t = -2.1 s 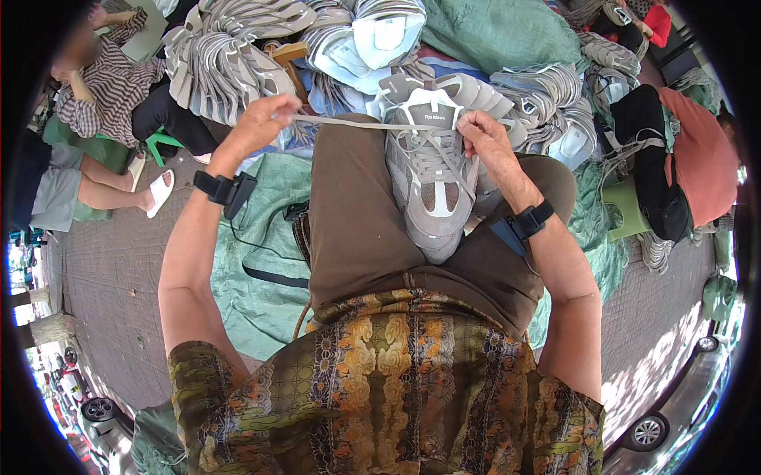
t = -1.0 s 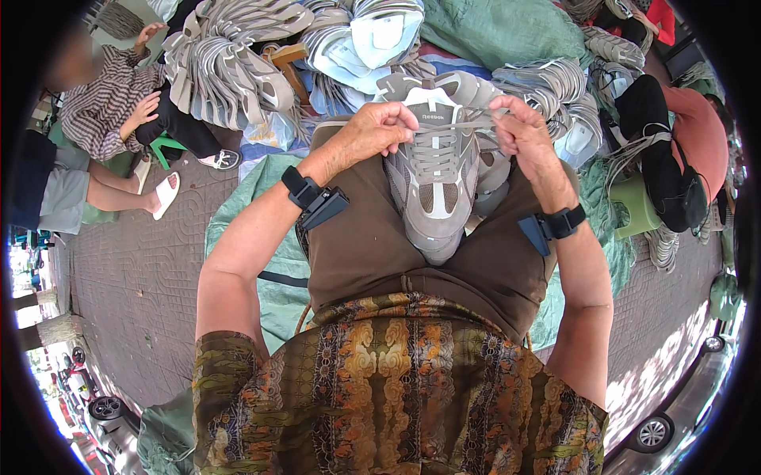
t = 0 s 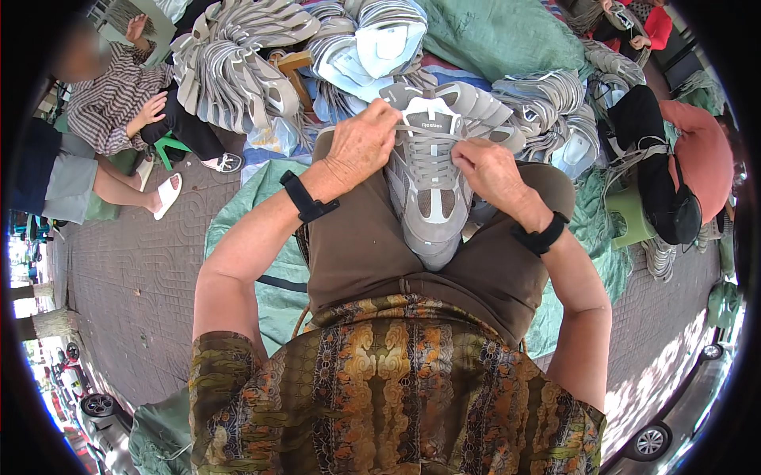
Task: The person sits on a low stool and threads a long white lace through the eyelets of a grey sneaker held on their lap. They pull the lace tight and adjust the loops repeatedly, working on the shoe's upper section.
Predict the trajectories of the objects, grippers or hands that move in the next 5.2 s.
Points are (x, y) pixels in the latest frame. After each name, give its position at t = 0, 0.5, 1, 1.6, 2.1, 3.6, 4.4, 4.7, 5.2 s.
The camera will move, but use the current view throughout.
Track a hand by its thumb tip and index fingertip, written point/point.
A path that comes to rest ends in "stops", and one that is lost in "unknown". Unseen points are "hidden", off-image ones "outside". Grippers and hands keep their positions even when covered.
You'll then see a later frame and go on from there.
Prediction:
grey sneaker upper: (433, 184) (433, 181) (431, 178) (437, 166) (439, 166) (433, 179) stops
left hand: (393, 133)/(398, 121) (350, 118)/(349, 115) (255, 158)/(253, 159) (264, 182)/(264, 179) (262, 182)/(262, 183) (386, 116)/(399, 112) (385, 127)/(395, 122) (393, 127)/(398, 123) (396, 128)/(404, 120)
right hand: (460, 161)/(460, 157) (481, 152)/(480, 140) (503, 134)/(507, 126) (548, 160)/(549, 164) (586, 172)/(587, 171) (472, 126)/(472, 123) (464, 130)/(465, 126) stops

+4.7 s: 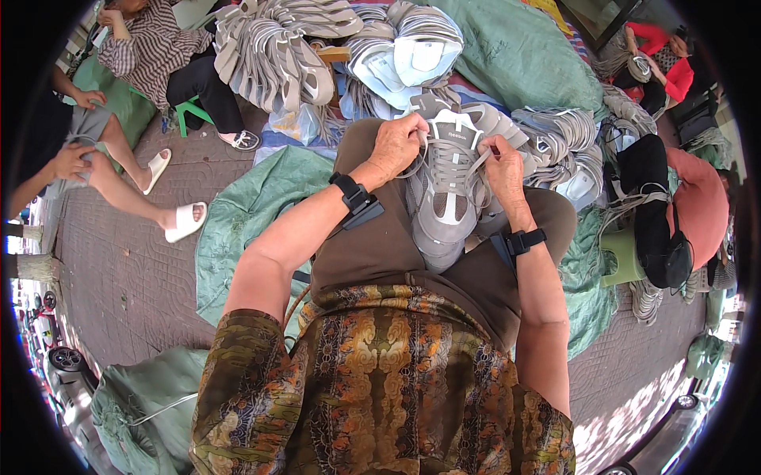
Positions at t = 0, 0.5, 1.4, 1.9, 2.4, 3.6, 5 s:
left hand: (420, 132)/(425, 129) (422, 133)/(432, 128) (437, 142)/(443, 137) (434, 142)/(442, 142) (451, 145)/(449, 140) (506, 86)/(503, 101) (425, 154)/(431, 149)
right hand: (482, 147)/(483, 145) (481, 146)/(482, 145) (492, 157)/(483, 144) (488, 149)/(482, 148) (473, 143)/(475, 142) (482, 86)/(472, 91) (497, 161)/(501, 158)

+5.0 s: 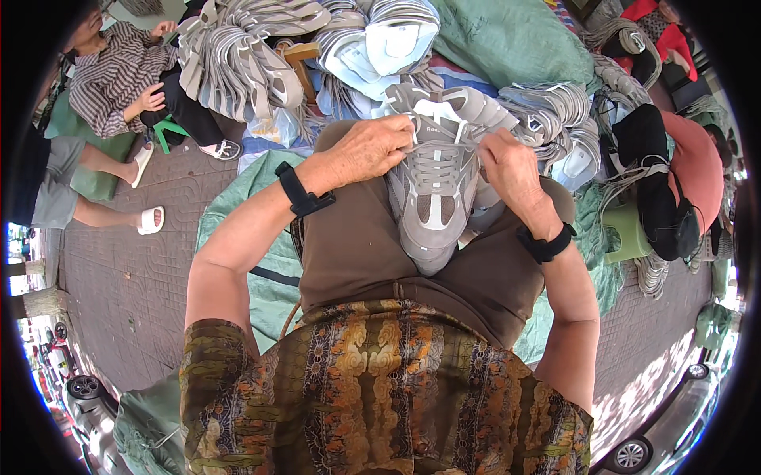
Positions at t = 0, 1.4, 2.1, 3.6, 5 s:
left hand: (403, 152)/(409, 146) (412, 128)/(415, 126) (393, 142)/(399, 141) (396, 148)/(395, 148) (410, 132)/(409, 131)
right hand: (484, 151)/(488, 148) (493, 127)/(486, 132) (491, 135)/(488, 146) (418, 112)/(415, 107) (474, 145)/(470, 131)

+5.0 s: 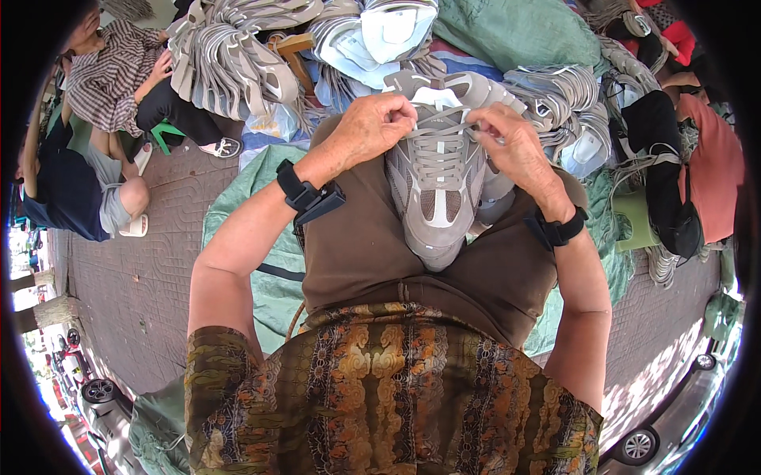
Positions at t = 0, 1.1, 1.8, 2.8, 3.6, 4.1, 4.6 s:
left hand: (411, 124)/(410, 122) (427, 112)/(428, 107) (346, 104)/(349, 101) (410, 143)/(418, 136) (421, 139)/(424, 136) (414, 130)/(417, 124) (416, 129)/(415, 124)
right hand: (481, 135)/(476, 120) (497, 121)/(500, 111) (472, 123)/(472, 117) (466, 144)/(465, 140) (472, 144)/(475, 139) (469, 127)/(463, 117) (469, 140)/(471, 134)

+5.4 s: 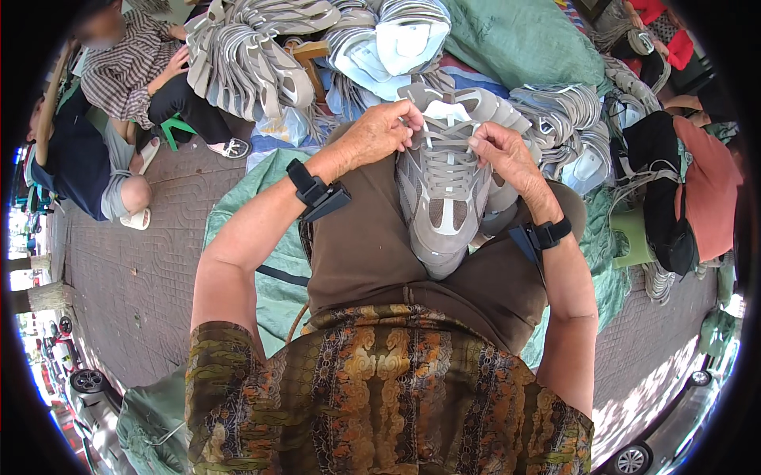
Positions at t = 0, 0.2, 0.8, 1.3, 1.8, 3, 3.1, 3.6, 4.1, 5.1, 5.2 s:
left hand: (407, 131)/(419, 127) (402, 134)/(412, 128) (354, 189)/(357, 186) (363, 214)/(368, 208) (362, 218)/(367, 211) (267, 375)/(268, 336) (235, 422)/(244, 388) (97, 161)/(109, 134) (168, 177)/(163, 157) (262, 72)/(269, 59) (257, 86)/(265, 77)
right hand: (471, 143)/(476, 148) (481, 138)/(477, 133) (550, 198)/(551, 186) (555, 207)/(558, 196) (553, 215)/(555, 198) (550, 301)/(541, 254) (551, 315)/(541, 258) (581, 125)/(562, 104) (532, 155)/(520, 128) (350, 248)/(342, 238) (321, 263)/(316, 255)

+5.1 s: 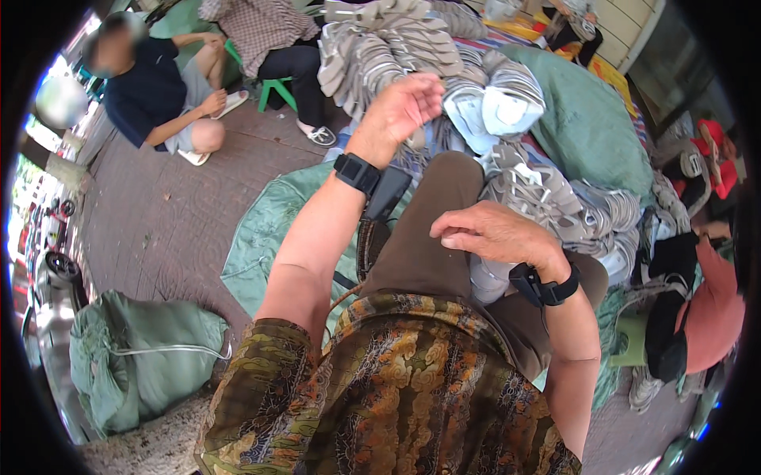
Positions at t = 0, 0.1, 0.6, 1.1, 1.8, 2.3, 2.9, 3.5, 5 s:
left hand: (430, 82)/(436, 76) (421, 90)/(428, 87) (425, 83)/(431, 78) (505, 110)/(511, 102) (431, 138)/(441, 130) (433, 163)/(441, 153) (434, 170)/(441, 162) (428, 148)/(433, 142) (495, 137)/(496, 137)
right hand: (450, 235)/(442, 227) (424, 238)/(418, 232) (436, 232)/(433, 224) (435, 255)/(432, 258) (498, 247)/(494, 250) (511, 251)/(506, 254) (508, 253)/(504, 256) (551, 227)/(549, 220) (548, 213)/(550, 217)

